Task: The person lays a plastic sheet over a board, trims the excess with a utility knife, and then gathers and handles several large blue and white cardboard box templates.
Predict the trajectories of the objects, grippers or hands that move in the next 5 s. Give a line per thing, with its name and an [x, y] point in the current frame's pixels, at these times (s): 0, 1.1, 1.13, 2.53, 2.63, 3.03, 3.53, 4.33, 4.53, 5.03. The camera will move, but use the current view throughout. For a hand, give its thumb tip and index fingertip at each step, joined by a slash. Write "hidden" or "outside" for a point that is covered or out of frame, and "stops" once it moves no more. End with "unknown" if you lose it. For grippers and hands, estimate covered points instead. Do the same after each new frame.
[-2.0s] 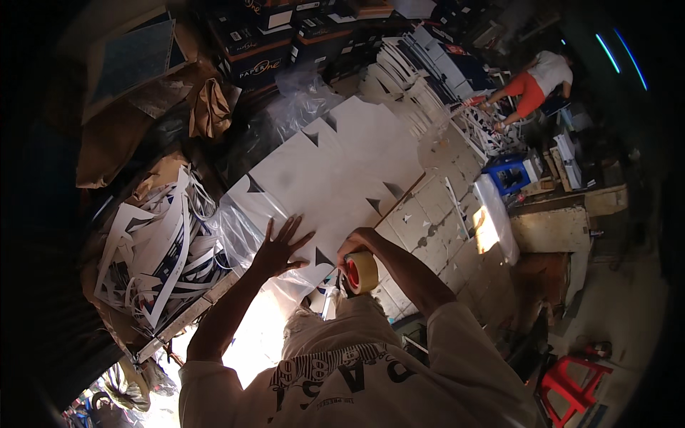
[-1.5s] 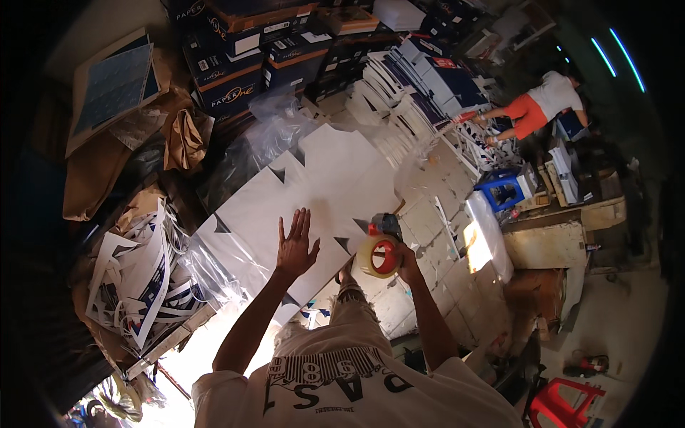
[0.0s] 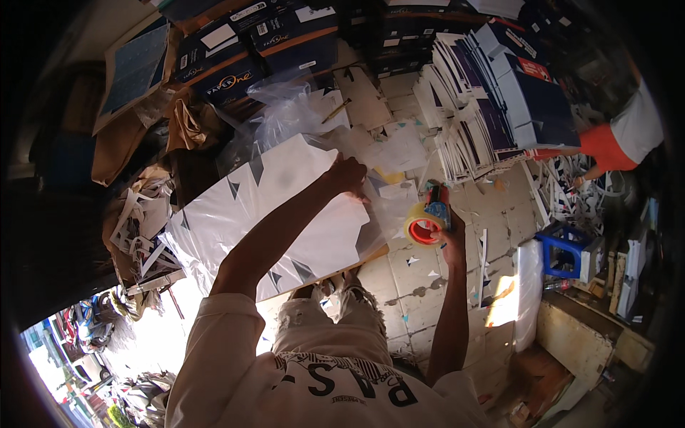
packing tape dispenser: [428, 217] [335, 253] [334, 253] [332, 206] [346, 214] [327, 208] [331, 219] [338, 240] stops
clear plastic wrapping sheet: [294, 214] [289, 216] [289, 216] [281, 221] stops
left hand: [360, 191]/[359, 179] [356, 192]/[357, 186] [355, 193]/[357, 186] [351, 194]/[367, 181] [354, 170]/[369, 151] [306, 161]/[326, 161] [331, 191]/[343, 181] [335, 252]/[337, 229] [318, 248]/[326, 228] [330, 241]/[340, 210]
right hand: [433, 234]/[431, 215] [340, 257]/[349, 238] [339, 256]/[349, 238] [337, 201]/[358, 171] [352, 210]/[370, 183] [324, 220]/[332, 193] [331, 237]/[338, 202] [343, 256]/[348, 221] [341, 254]/[350, 218] [335, 241]/[347, 218]

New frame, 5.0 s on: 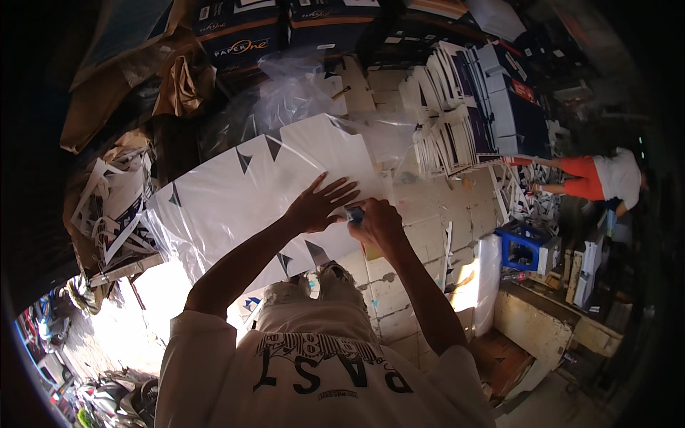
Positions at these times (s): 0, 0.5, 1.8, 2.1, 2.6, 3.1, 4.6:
packing tape dispenser: [362, 225] [419, 266] [529, 122] stops
clear plastic wrapping sheet: [284, 198] [284, 198] [284, 198] [299, 204] [327, 186] [328, 177] [348, 170]
left hand: [346, 223]/[360, 193] [353, 230]/[374, 217] [380, 81]/[343, 96] [332, 130]/[318, 124] [454, 51]/[443, 40] [376, 177]/[375, 156] [375, 204]/[369, 178]
right hand: [352, 223]/[363, 201] [415, 261]/[418, 253] [393, 123]/[390, 120] [339, 144]/[326, 156] [393, 137]/[393, 138] [379, 154]/[375, 162] [449, 208]/[450, 211]

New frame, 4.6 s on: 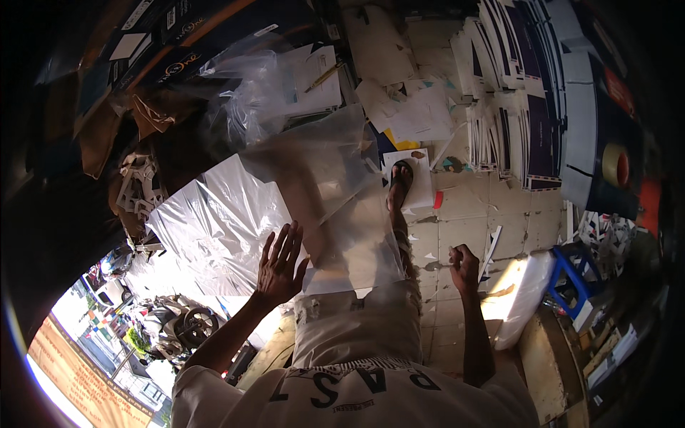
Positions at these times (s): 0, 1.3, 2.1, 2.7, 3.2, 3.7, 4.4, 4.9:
clear plastic wrapping sheet: [273, 219] [271, 218] [262, 213] [269, 203] [271, 200] [254, 212] [241, 217] [243, 218]
left hand: [305, 259]/[300, 229] [315, 253]/[315, 237] [324, 267]/[328, 245] [329, 242]/[323, 232] [330, 237]/[328, 217] [324, 229]/[316, 201] [307, 215]/[307, 203] [311, 224]/[300, 192]
right hand: [453, 249]/[454, 252] [364, 267]/[354, 259] [317, 200]/[312, 185] [409, 138]/[408, 141] [413, 143]/[417, 147] [382, 158]/[388, 156] [335, 205]/[324, 201] [333, 231]/[317, 209]

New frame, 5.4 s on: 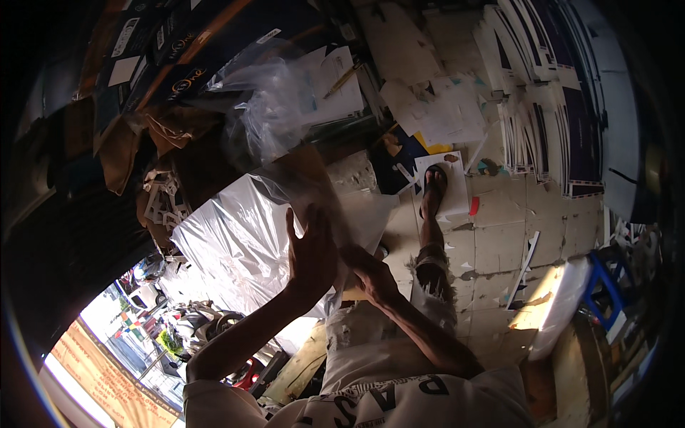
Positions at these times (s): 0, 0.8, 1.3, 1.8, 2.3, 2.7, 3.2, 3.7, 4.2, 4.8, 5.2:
packing tape dispenser: [655, 169] [655, 169] [655, 169] [655, 169] [646, 160] [495, 228] [364, 261] [311, 281] [255, 295] [236, 319] [376, 372]
clear plastic wrapping sheet: [268, 241] [257, 244] [255, 250] [254, 265] [258, 255] [255, 251] [228, 257] [242, 246] [233, 245] [238, 262] [238, 262]
left hand: [333, 248]/[325, 219] [340, 264]/[335, 248] [305, 223]/[320, 215] [307, 250]/[328, 246] [307, 258]/[326, 238] [307, 257]/[335, 230] [318, 256]/[356, 191] [319, 247]/[365, 237] [313, 250]/[341, 254] [321, 269]/[346, 262] [283, 270]/[291, 254]
right hand: [348, 276]/[343, 252] [343, 236]/[356, 216] [303, 281]/[306, 246] [344, 252]/[359, 215] unknown

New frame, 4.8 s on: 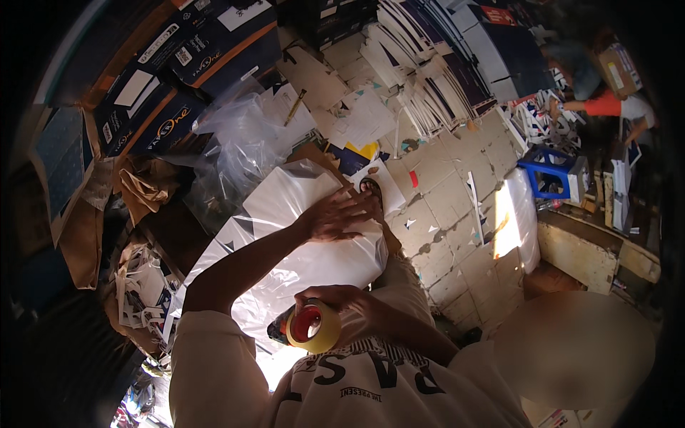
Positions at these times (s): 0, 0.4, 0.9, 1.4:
packing tape dispenser: [307, 325] [447, 287] [434, 183] [430, 105]
left hand: [358, 237]/[378, 213] [325, 258]/[332, 231] outside/[548, 413] unknown
right hand: [321, 293]/[315, 298] [465, 290]/[447, 278] [451, 184]/[438, 162] [434, 95]/[429, 96]

